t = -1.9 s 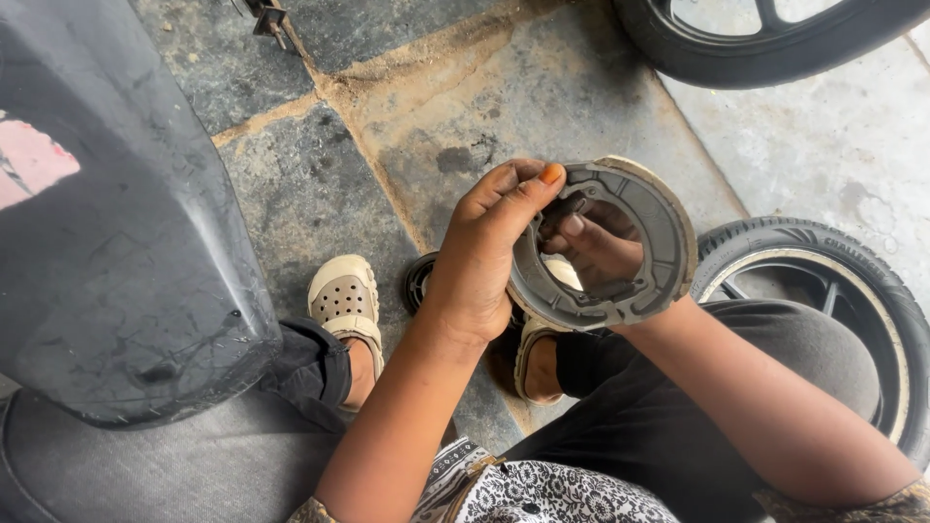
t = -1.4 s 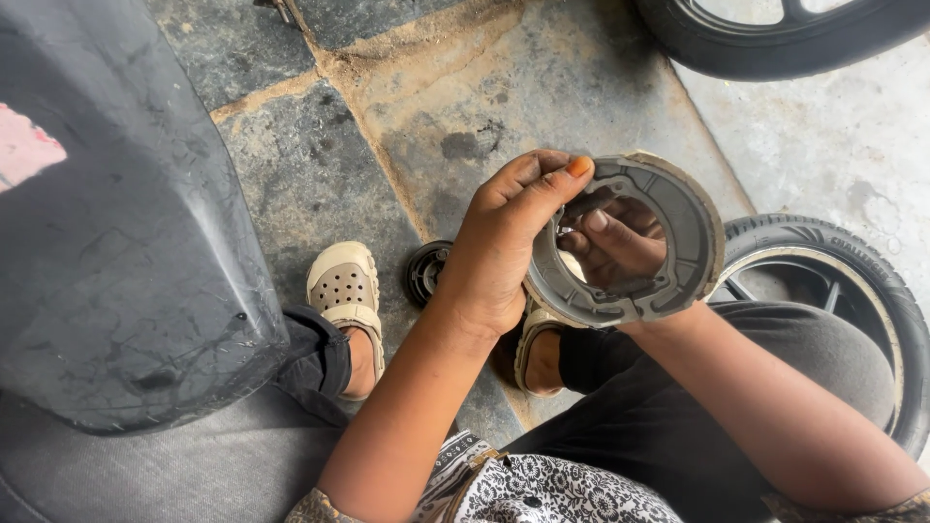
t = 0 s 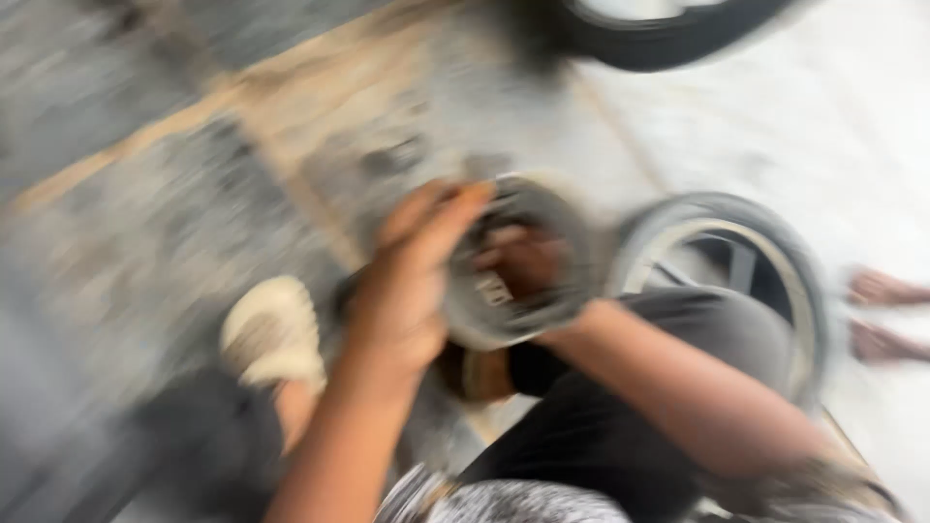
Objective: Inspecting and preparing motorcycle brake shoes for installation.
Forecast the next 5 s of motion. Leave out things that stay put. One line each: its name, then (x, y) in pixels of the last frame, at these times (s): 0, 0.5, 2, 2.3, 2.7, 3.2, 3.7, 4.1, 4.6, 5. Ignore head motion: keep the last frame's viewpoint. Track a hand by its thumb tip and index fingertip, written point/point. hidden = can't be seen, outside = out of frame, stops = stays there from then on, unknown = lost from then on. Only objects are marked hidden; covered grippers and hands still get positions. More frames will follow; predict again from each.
grey brake shoe pair with springs: (519, 261) (463, 279) (497, 243) (495, 244) (495, 251) (494, 250) (488, 244) stops
left hand: (465, 198)/(478, 190) (335, 226)/(347, 217) (460, 194)/(474, 196) (455, 194)/(466, 198) (458, 198)/(472, 204) (457, 202)/(471, 205) (453, 197)/(465, 200) (438, 192)/(453, 200) (439, 192)/(458, 203) (450, 192)/(465, 200)
right hand: (498, 269)/(483, 238) (535, 270)/(521, 239) (484, 237)/(483, 234) (484, 237)/(484, 238) (470, 242)/(482, 244) (469, 238)/(490, 252) (474, 239)/(476, 237) (483, 249)/(465, 231) (475, 246)/(470, 240) (469, 250)/(476, 259)

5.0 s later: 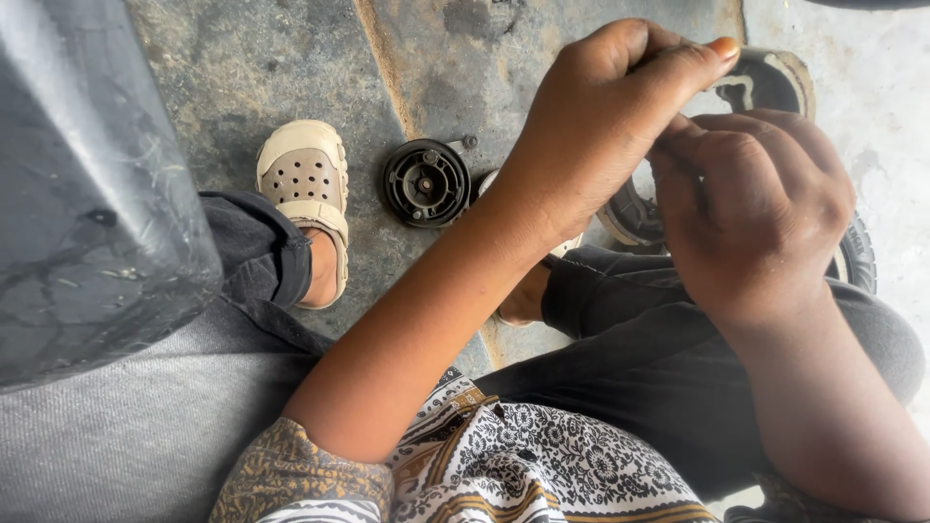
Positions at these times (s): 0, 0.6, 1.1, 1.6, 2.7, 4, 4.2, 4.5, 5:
grey brake shoe pair with springs: (709, 145) (707, 144) (698, 154) (724, 184) (703, 194) (660, 118) (661, 112) (650, 115) (652, 95)
left hand: (723, 52)/(707, 81) (726, 60)/(703, 94) (707, 73)/(691, 93) (718, 85)/(720, 98) (711, 104)/(714, 111) (643, 35)/(649, 41) (638, 20)/(642, 25) (623, 21)/(628, 22) (625, 8)/outside
right hand: (678, 149)/(691, 162) (679, 153)/(681, 164) (817, 148)/(837, 135) (670, 195)/(663, 169) (680, 147)/(653, 145) (644, 70)/(617, 67) (645, 62)/(616, 68) (639, 66)/(608, 69) (641, 44)/(615, 22)

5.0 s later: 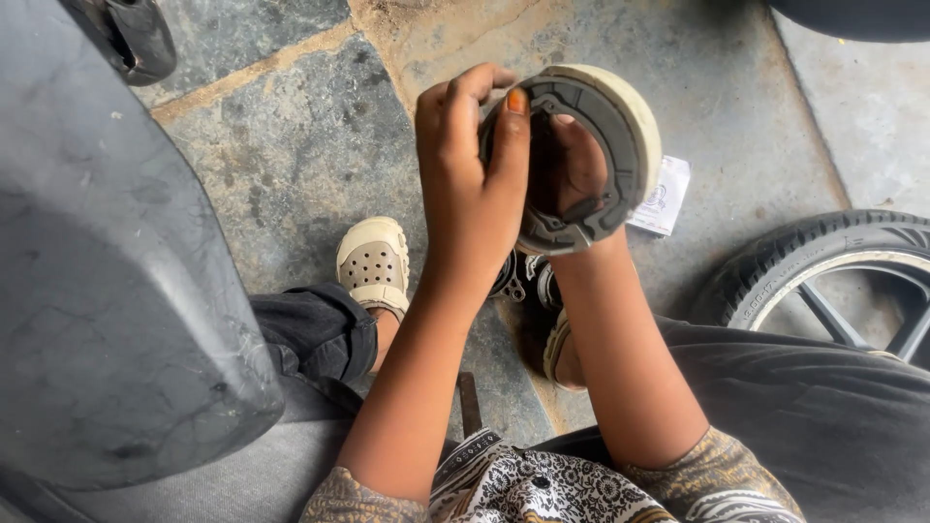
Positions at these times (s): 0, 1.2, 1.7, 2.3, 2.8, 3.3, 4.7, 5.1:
grey brake shoe pair with springs: (574, 157) (513, 158) (509, 154) (502, 165) (509, 167) (516, 169) (514, 162) (489, 148)
left hand: (518, 103)/(506, 84) (461, 112)/(515, 71) (441, 114)/(506, 80) (452, 140)/(492, 94) (465, 138)/(505, 106) (479, 137)/(512, 95) (478, 134)/(501, 89) (419, 90)/(505, 88)
right hand: (561, 115)/(533, 103) (530, 127)/(548, 106) (525, 134)/(536, 113) (524, 133)/(529, 122) (529, 128)/(537, 122) (537, 126)/(544, 118) (527, 136)/(529, 114) (511, 139)/(498, 99)

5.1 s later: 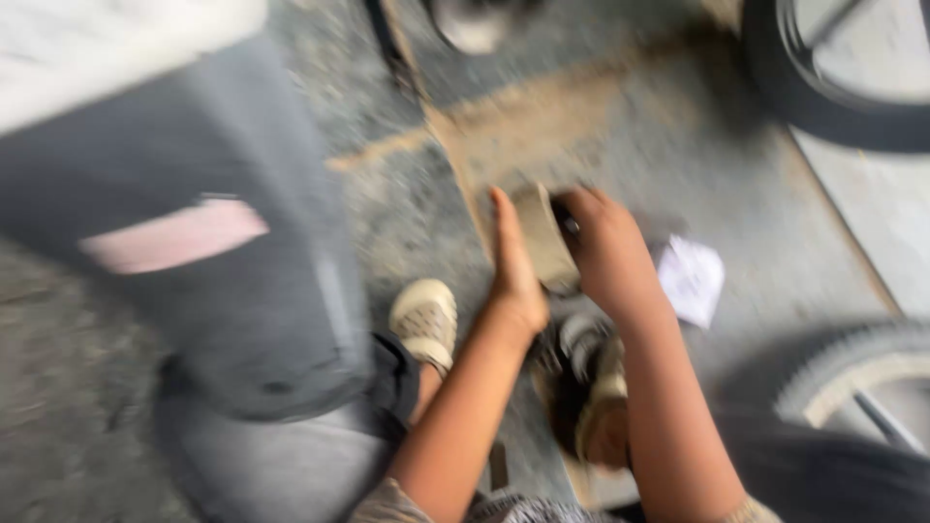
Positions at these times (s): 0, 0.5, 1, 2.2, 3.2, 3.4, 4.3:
grey brake shoe pair with springs: (545, 240) (564, 214) (605, 273) (537, 299) (576, 266) (572, 269) (614, 309)
left hand: (493, 194)/(558, 195) (549, 178)/(532, 153) (564, 219)/(575, 209) (535, 234)/(535, 224) (515, 229)/(526, 224) (515, 230)/(525, 226) (591, 271)/(586, 264)
right hand: (564, 234)/(555, 203) (579, 181)/(567, 158) (592, 219)/(590, 214) (561, 282)/(552, 257) (661, 202)/(640, 194) (772, 254)/(782, 235) (617, 324)/(629, 303)

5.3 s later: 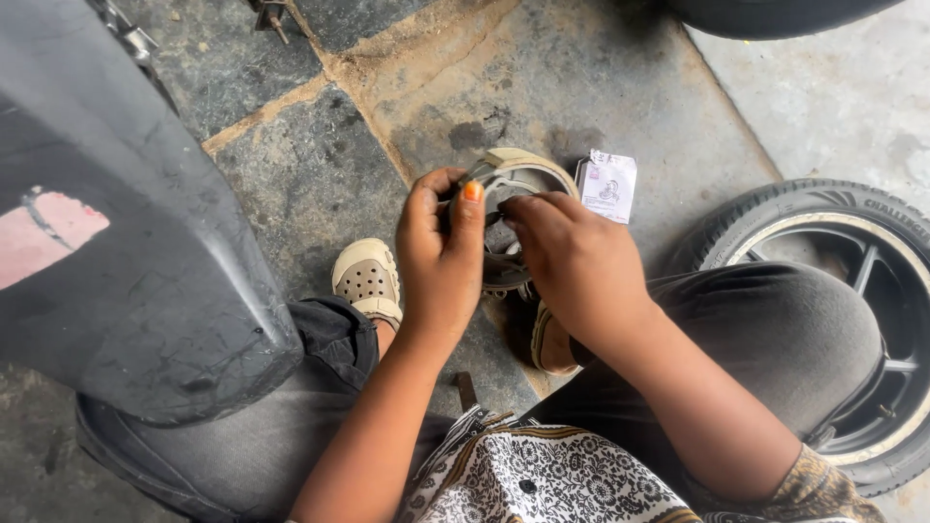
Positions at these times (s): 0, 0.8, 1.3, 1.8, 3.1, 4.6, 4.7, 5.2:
grey brake shoe pair with springs: (516, 218) (533, 211) (531, 214) (536, 218) (511, 315) (517, 318) (519, 319) (529, 328)
left hand: (475, 191)/(470, 179) (487, 195)/(483, 188) (498, 201)/(491, 193) (507, 199)/(496, 198) (477, 251)/(498, 252) (504, 322)/(506, 307) (503, 319)/(506, 305) (501, 329)/(484, 317)
right hand: (515, 227)/(515, 202) (503, 225)/(519, 200) (516, 222)/(543, 202) (527, 205)/(564, 180) (520, 276)/(514, 254) (515, 307)/(528, 299) (516, 309)/(525, 299) (570, 301)/(563, 278)

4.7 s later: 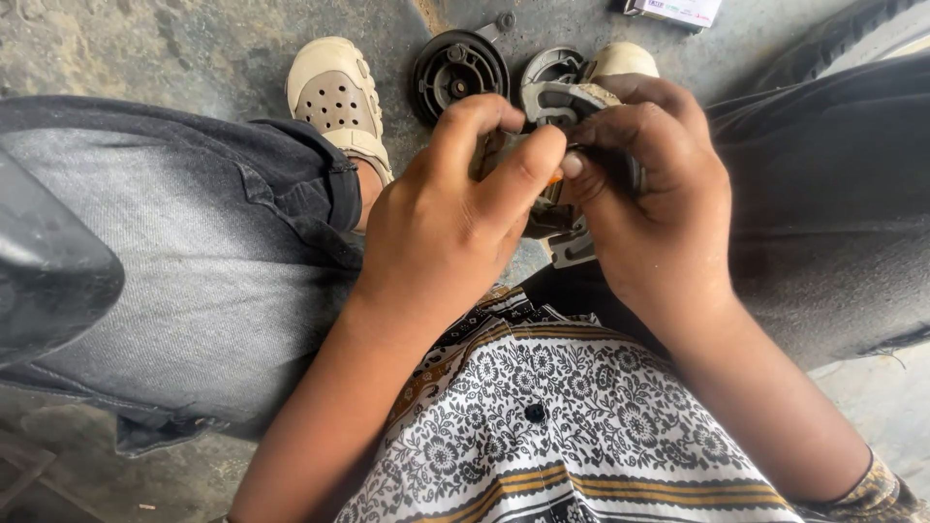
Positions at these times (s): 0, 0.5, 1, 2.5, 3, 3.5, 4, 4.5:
grey brake shoe pair with springs: (567, 171) (585, 185) (574, 179) (574, 227) (576, 237) (562, 241) (562, 233) (561, 226)
left hand: (537, 171)/(554, 135) (535, 184)/(512, 154) (556, 192)/(531, 145) (526, 204)/(501, 155) (521, 210)/(499, 155) (506, 203)/(485, 159) (518, 212)/(480, 155) (530, 222)/(491, 153)
right hand: (562, 156)/(583, 136) (664, 146)/(665, 96) (648, 153)/(652, 103) (617, 181)/(583, 106) (642, 177)/(613, 119) (627, 180)/(608, 126) (619, 173)/(596, 128) (620, 166)/(594, 136)

